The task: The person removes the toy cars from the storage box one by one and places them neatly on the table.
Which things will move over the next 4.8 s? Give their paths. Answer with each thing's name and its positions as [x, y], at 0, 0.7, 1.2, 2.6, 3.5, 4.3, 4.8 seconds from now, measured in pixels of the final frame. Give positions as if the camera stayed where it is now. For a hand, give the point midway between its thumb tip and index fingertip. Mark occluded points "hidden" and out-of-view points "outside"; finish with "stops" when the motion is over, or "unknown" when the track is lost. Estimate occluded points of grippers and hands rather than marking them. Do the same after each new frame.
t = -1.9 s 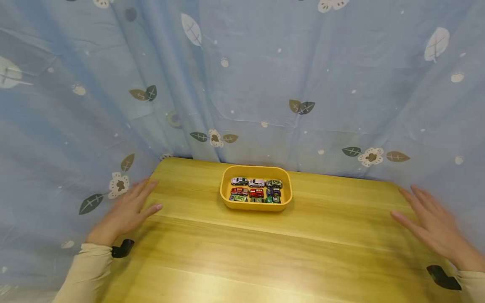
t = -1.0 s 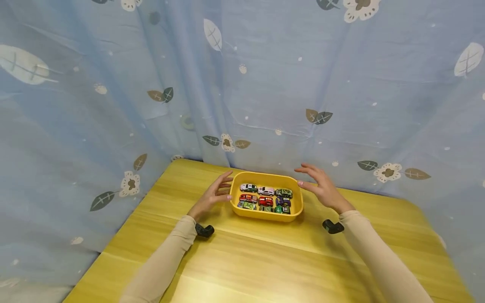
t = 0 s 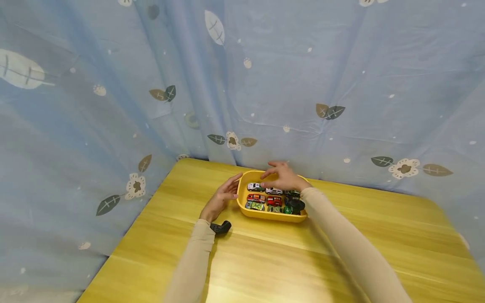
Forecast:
white and dark green toy car: [256, 187] [255, 186] [256, 187] [299, 173] [328, 188] [329, 194] [328, 196]
right hand: [260, 182] [256, 187] [256, 188] [299, 175] [328, 190] [329, 195] [328, 197]

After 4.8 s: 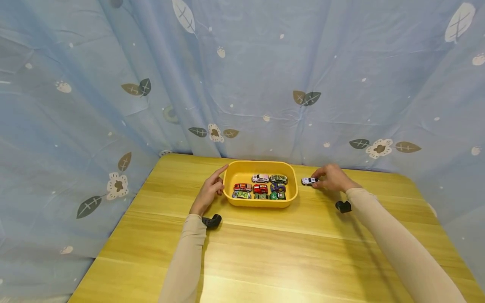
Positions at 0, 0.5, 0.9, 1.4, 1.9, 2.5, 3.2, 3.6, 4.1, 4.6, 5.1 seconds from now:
red toy car with white markings: [242, 187] [242, 187] [242, 187] [242, 187] [242, 187] [242, 187] [241, 187] [241, 187] [242, 188] [241, 185] [242, 177]
right hand: [310, 182] [310, 182] [309, 182] [299, 170] [261, 168] [241, 180] [241, 186] [240, 187] [241, 188] [242, 186] [242, 177]

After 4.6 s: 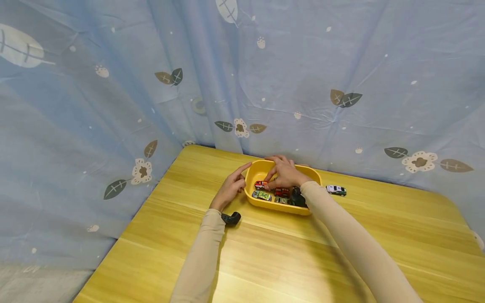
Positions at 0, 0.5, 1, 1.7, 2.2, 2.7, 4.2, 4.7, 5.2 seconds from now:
red toy car with white markings: [263, 185] [265, 177] [288, 166] [321, 174] [339, 189] [340, 199] stops
right hand: [264, 186] [265, 177] [289, 166] [320, 175] [338, 189] [340, 199] [338, 199] [339, 173] [301, 161]

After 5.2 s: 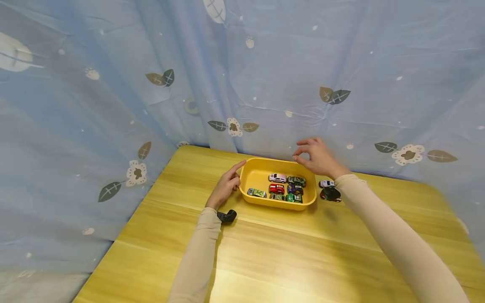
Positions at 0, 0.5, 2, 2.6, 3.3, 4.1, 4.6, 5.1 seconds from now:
lime green and blue toy car: [257, 193] [257, 193] [257, 192] [256, 187] [277, 173] [317, 177] [334, 194] [333, 207]
right hand: [293, 158] [271, 165] [257, 194] [258, 188] [278, 174] [317, 179] [334, 196] [333, 208]

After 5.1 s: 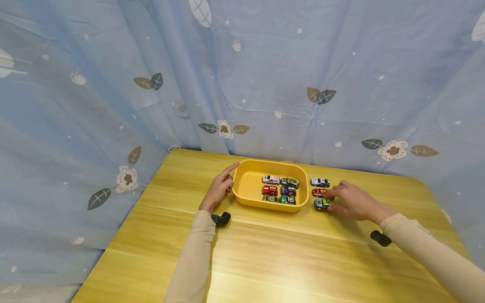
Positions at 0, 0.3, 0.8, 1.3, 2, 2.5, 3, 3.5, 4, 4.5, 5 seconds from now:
right hand: [325, 205] [324, 207] [323, 209] [322, 208] [297, 165] [273, 173] [270, 176] [267, 179] [268, 180] [268, 180] [271, 170]

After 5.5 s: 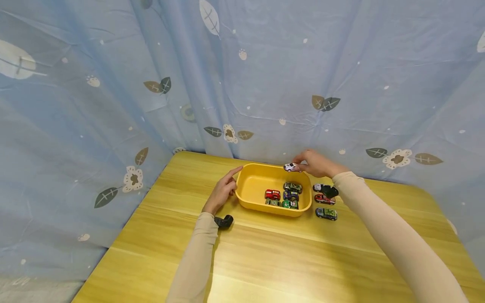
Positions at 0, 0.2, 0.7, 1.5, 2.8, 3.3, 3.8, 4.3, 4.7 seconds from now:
white and pink toy car: [292, 167] [304, 169] [332, 178] [348, 188] stops
right hand: [292, 167] [303, 169] [331, 180] [346, 187] [345, 190] [331, 175] [296, 173] [277, 180] [273, 186]

